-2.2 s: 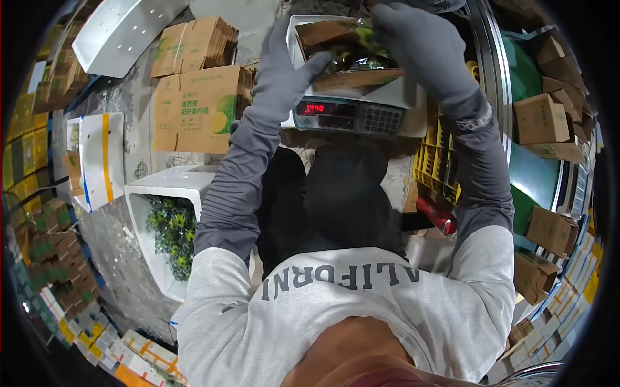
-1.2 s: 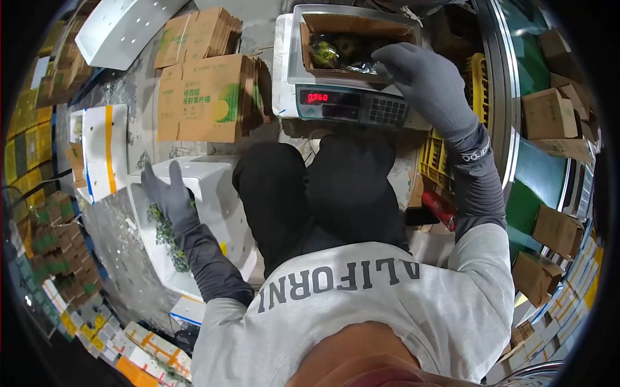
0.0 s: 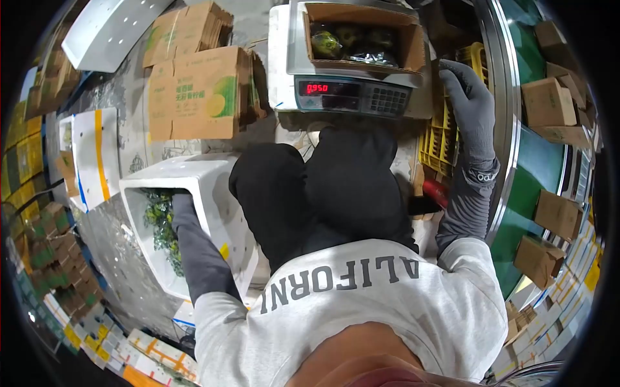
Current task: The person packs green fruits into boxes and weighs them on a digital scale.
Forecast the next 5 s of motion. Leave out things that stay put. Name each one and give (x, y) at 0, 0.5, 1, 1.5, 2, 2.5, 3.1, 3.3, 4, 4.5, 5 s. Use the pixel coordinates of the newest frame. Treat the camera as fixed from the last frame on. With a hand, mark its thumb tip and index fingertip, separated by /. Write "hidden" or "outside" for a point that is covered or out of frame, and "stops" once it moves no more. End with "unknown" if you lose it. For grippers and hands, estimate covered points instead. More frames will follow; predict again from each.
printed cardboard box: (363, 39) (363, 39) (363, 39) (363, 39) (363, 39) (363, 39) (363, 39) (363, 39) (355, 34) (482, 74) (546, 166)
plastic-wrapped green lime: (325, 45) (325, 45) (368, 32) (379, 27) (160, 152) hidden hidden hidden hidden hidden hidden
plastic-wrapped green lime: hidden (163, 209) (260, 66) (292, 56) (320, 50) (320, 50) (320, 50) (320, 50) hidden hidden hidden
left hand: (181, 187)/(178, 185) (155, 207)/(153, 193) (287, 85)/(250, 40) (318, 65)/(285, 38) (156, 151)/(153, 136) (150, 240)/(141, 244) (226, 77)/(210, 59) (237, 76)/(226, 60) (319, 41)/(314, 30) (433, 48)/(436, 42) (546, 146)/(530, 104)
right hand: (446, 73)/(445, 63) (402, 45)/(397, 27) (390, 28)/(390, 18) (413, 22)/(405, 11) (351, 2)/outside (354, 47)/(353, 40) (398, 30)/(396, 22) (442, 72)/(440, 66) (385, 43)/(382, 52) (436, 102)/(413, 97) (450, 138)/(431, 124)

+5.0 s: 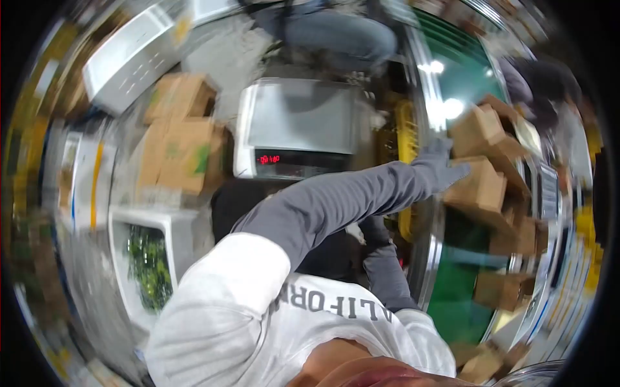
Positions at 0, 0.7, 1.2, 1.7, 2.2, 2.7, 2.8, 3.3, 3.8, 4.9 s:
printed cardboard box: (174, 155) (174, 155) (158, 157) (179, 108) (295, 93) (294, 92) (291, 88) (296, 88) (299, 101) (296, 97)
left hand: (463, 166)/(443, 135) (190, 182)/(175, 184) (168, 188)/(148, 185) (203, 178)/(168, 148) (268, 104)/(261, 89) (281, 81)/(272, 65) (282, 83)/(269, 65) (276, 59)/(262, 36) (270, 87)/(274, 80) (285, 68)/(278, 61)
right hand: (378, 190)/(360, 181) (221, 142)/(223, 129) (190, 143)/(202, 132) (168, 137)/(182, 104) (291, 97)/(294, 86) (298, 89)/(300, 87) (305, 85)/(306, 81) (310, 90)/(312, 88) (300, 60)/(305, 62) (299, 87)/(313, 64)

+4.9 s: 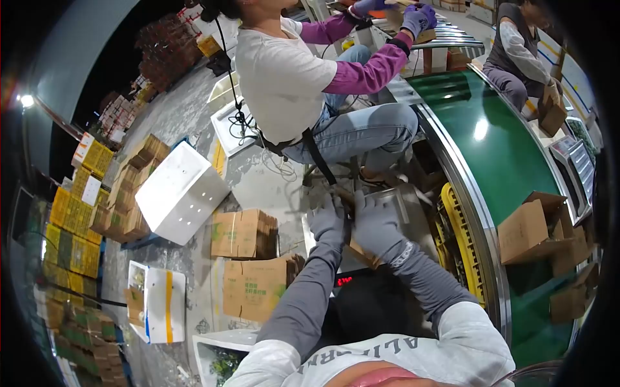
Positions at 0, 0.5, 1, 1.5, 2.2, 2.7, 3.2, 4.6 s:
printed cardboard box: (355, 227) (349, 220) (314, 250) (227, 337) (219, 365) (231, 377) (222, 365) (314, 280)
left hand: (337, 202)/(328, 195) (278, 258)/(261, 249) (249, 360)/(229, 362) (256, 366)/(244, 360) outside outside (205, 386)/(206, 383) (261, 340)/(245, 331)
right hand: (356, 223)/(361, 197) (346, 243)/(356, 206) (312, 264)/(324, 213) (223, 345)/(226, 301) (204, 362)/(205, 349) (216, 373)/(217, 364) (217, 352)/(220, 352) (374, 281)/(352, 275)

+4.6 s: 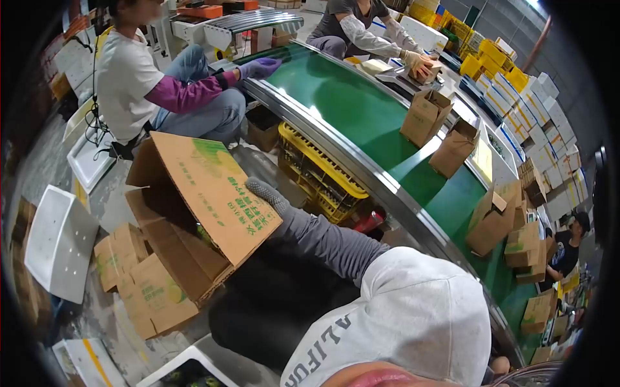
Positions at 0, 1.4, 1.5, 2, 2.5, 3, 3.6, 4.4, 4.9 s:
printed cardboard box: (201, 213) (225, 183) (223, 172) (215, 162) (226, 191) (225, 189) (222, 189) (222, 189) (224, 194)
plastic-wrapped green lime: hidden hidden hidden (198, 159) (198, 159) (150, 242) (118, 354) hidden hidden
left hand: (199, 345)/(179, 346) (225, 179)/(212, 159) (227, 184)/(215, 166) (208, 188)/(208, 173) (219, 223)/(225, 212) (216, 196)/(217, 187) (113, 340)/(117, 331) (180, 237)/(165, 218) (199, 202)/(186, 189)
right hand: (254, 182)/(233, 188) (262, 182)/(242, 186) (256, 183)/(234, 188) (241, 199)/(231, 206) (233, 173)/(224, 163) (238, 189)/(226, 170) (267, 173)/(259, 154) (236, 194)/(237, 193) (250, 186)/(257, 186)

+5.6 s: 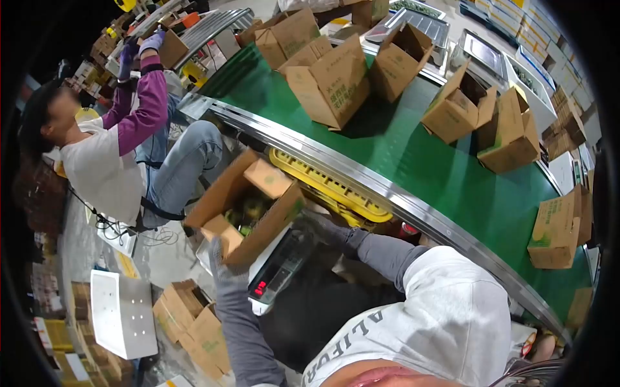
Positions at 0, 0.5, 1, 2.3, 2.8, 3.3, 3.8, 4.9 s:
printed cardboard box: (245, 211) (376, 112) stops
printed cardboard box: (206, 344) (206, 344) (206, 344) (196, 344) (162, 332) (204, 249) (231, 246) (247, 252)
left hand: (217, 238)/(225, 229) (358, 122)/(329, 133) (213, 282)/(199, 286) (183, 377)/(182, 377) (148, 343)/(150, 333) (199, 247)/(199, 246) (191, 250)/(177, 241) (206, 227)/(194, 225)
right hand: (301, 209)/(289, 221) (328, 215)/(319, 223) (314, 233)/(305, 247) (218, 342)/(205, 325) (193, 336)/(178, 328) (219, 268)/(225, 263) (223, 239)/(222, 234) (200, 245)/(190, 224)

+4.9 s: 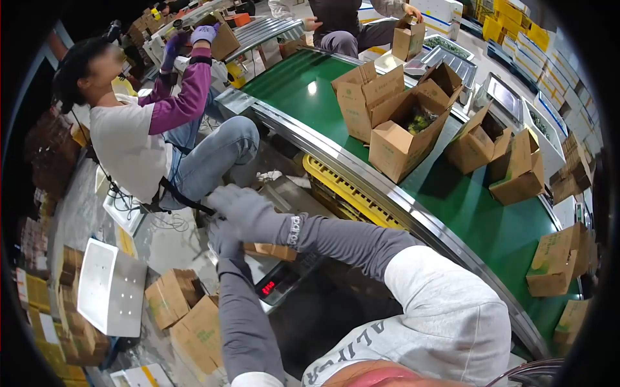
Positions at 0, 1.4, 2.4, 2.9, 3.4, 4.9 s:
printed cardboard box: (266, 247) (184, 383) (198, 375) outside outside (211, 253)
left hand: (229, 215)/(215, 211) outside outside outside outside outside
right hand: (228, 226)/(223, 203) outside/(148, 373) (175, 382)/(177, 371) outside outside (214, 262)/(212, 270)

